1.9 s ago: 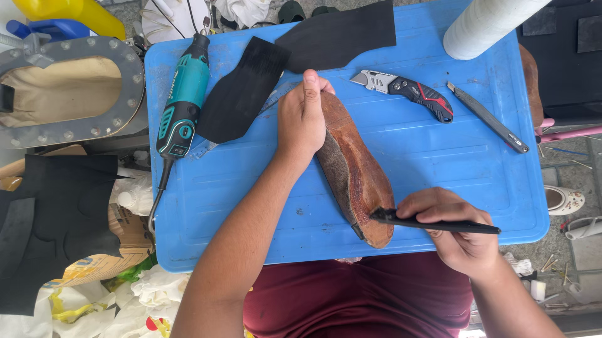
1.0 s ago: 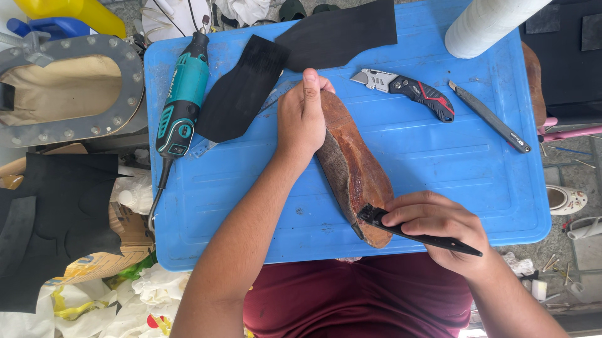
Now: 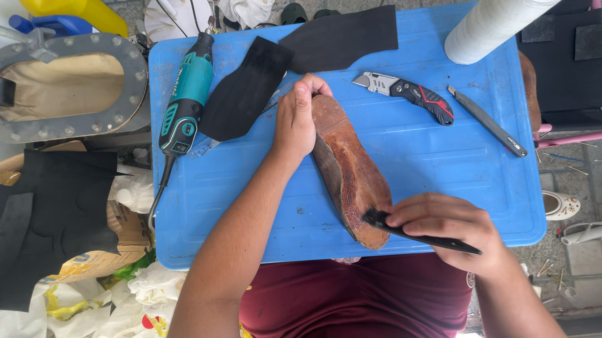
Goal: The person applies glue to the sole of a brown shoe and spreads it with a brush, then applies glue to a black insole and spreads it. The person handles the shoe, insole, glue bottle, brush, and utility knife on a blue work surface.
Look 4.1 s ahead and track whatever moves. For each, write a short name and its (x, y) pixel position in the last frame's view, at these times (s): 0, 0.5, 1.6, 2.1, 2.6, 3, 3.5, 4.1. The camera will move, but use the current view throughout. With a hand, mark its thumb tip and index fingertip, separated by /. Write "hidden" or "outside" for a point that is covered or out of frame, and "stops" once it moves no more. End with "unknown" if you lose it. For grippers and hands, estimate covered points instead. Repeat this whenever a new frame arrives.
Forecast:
brown shoe: (351, 171) (353, 171) (347, 170) (348, 169) (348, 169) (349, 168) (333, 158) (308, 148)
black glue brush: (421, 235) (456, 201) (396, 197) (418, 187) (407, 215) (404, 209) (512, 171) (464, 79)
white glue squeeze bottle: (497, 19) (497, 19) (497, 19) (497, 19) (497, 19) (497, 19) (497, 19) (516, 3)
left hand: (297, 84)/(328, 100) (313, 84)/(326, 87) (394, 237)/(332, 198) (394, 239)/(330, 191) (394, 239)/(328, 193) (393, 238)/(328, 192) (352, 227)/(305, 178) (329, 217)/(272, 164)
right hand: (424, 246)/(410, 231) (441, 209)/(443, 193) (386, 198)/(394, 189) (406, 190)/(414, 180) (397, 215)/(401, 207) (396, 213)/(402, 203) (508, 175)/(522, 167) (553, 49)/(453, 21)

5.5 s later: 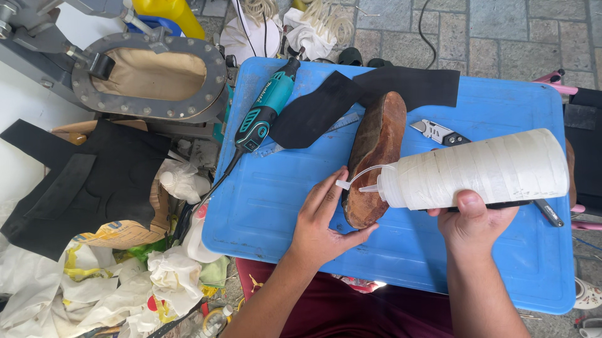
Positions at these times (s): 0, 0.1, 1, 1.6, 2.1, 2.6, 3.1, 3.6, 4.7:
black glue brush: (494, 206) (494, 206) (494, 209) (496, 218) (499, 225) (501, 231) (511, 219) (536, 146) (451, 179)
white glue squeeze bottle: (475, 171) (473, 171) (468, 174) (465, 183) (464, 191) (469, 199) (504, 184) (572, 98) (539, 102)
right hand: (467, 195)/(472, 162) (465, 196)/(471, 160) (460, 195)/(468, 161) (458, 203)/(467, 170) (459, 214)/(471, 173) (465, 224)/(472, 182) (495, 205)/(509, 171) (595, 120)/(517, 109) (510, 162)/(452, 162)

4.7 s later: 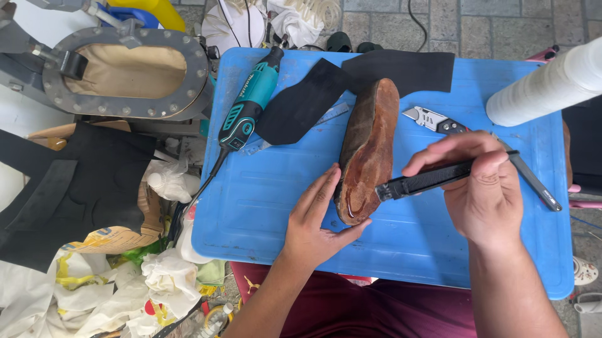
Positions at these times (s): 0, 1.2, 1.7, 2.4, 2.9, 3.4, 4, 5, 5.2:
black glue brush: (442, 176) (416, 203) (402, 214) (410, 218) (403, 219) (403, 227) (411, 223) (403, 235) (399, 235)
right hand: (503, 157)/(443, 157) (399, 206)/(425, 196) (382, 213)/(405, 204) (389, 215)/(417, 205) (384, 219)/(408, 210) (385, 227)/(406, 216) (396, 230)/(412, 214) (378, 227)/(405, 220) (378, 230)/(399, 222)

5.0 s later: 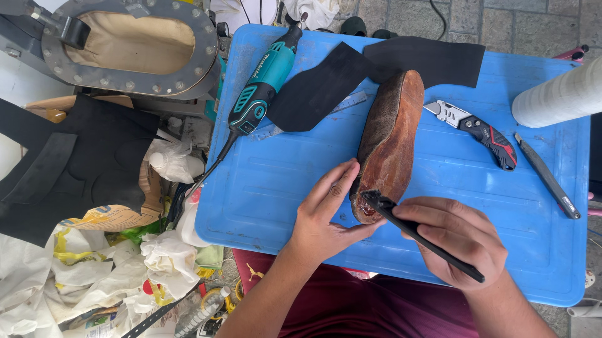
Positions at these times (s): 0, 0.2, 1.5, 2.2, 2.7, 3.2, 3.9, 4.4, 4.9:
black glue brush: (425, 239) (420, 239) (440, 202) (431, 212) (429, 219) (439, 217) (436, 216) (455, 206) (448, 206)
left hand: (381, 218)/(356, 163) (380, 218)/(356, 163) (378, 204)/(354, 137) (377, 201)/(355, 134) (376, 201)/(352, 133) (378, 202)/(354, 135) (376, 199)/(351, 134) (379, 202)/(354, 136) (376, 199)/(349, 133)
right hand: (398, 228)/(429, 224) (397, 231)/(423, 225) (409, 201)/(438, 192) (401, 210)/(435, 195) (401, 219)/(433, 205) (419, 215)/(443, 203) (412, 218)/(437, 204) (436, 206)/(455, 192) (430, 201)/(452, 195)

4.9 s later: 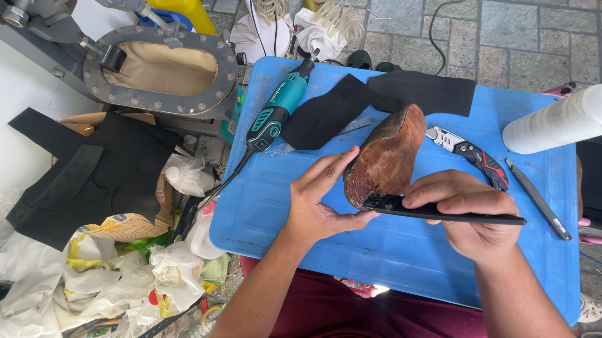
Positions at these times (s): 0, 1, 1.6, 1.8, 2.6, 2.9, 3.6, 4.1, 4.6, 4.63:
brown shoe: (386, 157) (385, 158) (387, 211) (376, 238) (370, 247) (374, 249) (387, 262) stops
black glue brush: (444, 213) (440, 194) (441, 175) (432, 180) (430, 199) (448, 216) stops
left hand: (378, 209)/(355, 147) (371, 206)/(348, 146) (335, 206)/(357, 175) (333, 194)/(362, 183) (343, 186)/(370, 191) (348, 192)/(371, 192) (387, 222)/(391, 207) stops
right hand: (428, 209)/(447, 203) (432, 191)/(441, 189) (434, 185)/(446, 173) (427, 188)/(437, 171) (418, 203)/(436, 193) (437, 221)/(451, 207) (441, 218)/(438, 211) (445, 225)/(435, 212) stops

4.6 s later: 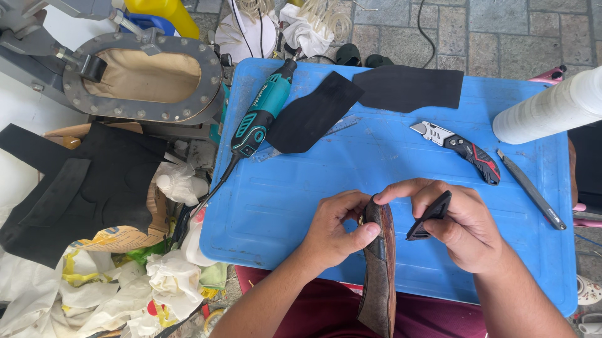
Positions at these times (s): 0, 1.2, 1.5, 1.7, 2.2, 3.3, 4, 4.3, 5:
brown shoe: (378, 267) (356, 254) (350, 252) (351, 251) (353, 248) (340, 212) (335, 221) (318, 223) (347, 223)
black glue brush: (430, 216) (403, 261) (415, 242) (388, 245) (399, 200) (508, 241) (503, 246) (515, 193) (515, 150)
left hand: (378, 227)/(381, 210) (333, 183)/(374, 195) (330, 180)/(370, 187) (323, 173)/(368, 183) (321, 173)/(358, 184) (274, 162)/(327, 151) (307, 275)/(239, 178) (293, 246)/(260, 186) (310, 261)/(291, 207)
right hand: (428, 226)/(421, 219) (392, 258)/(403, 249) (398, 237)/(411, 225) (379, 241)/(388, 234) (386, 201)/(395, 189) (507, 241)/(500, 232) (503, 235)/(489, 223) (543, 173)/(548, 170) (587, 113)/(550, 91)

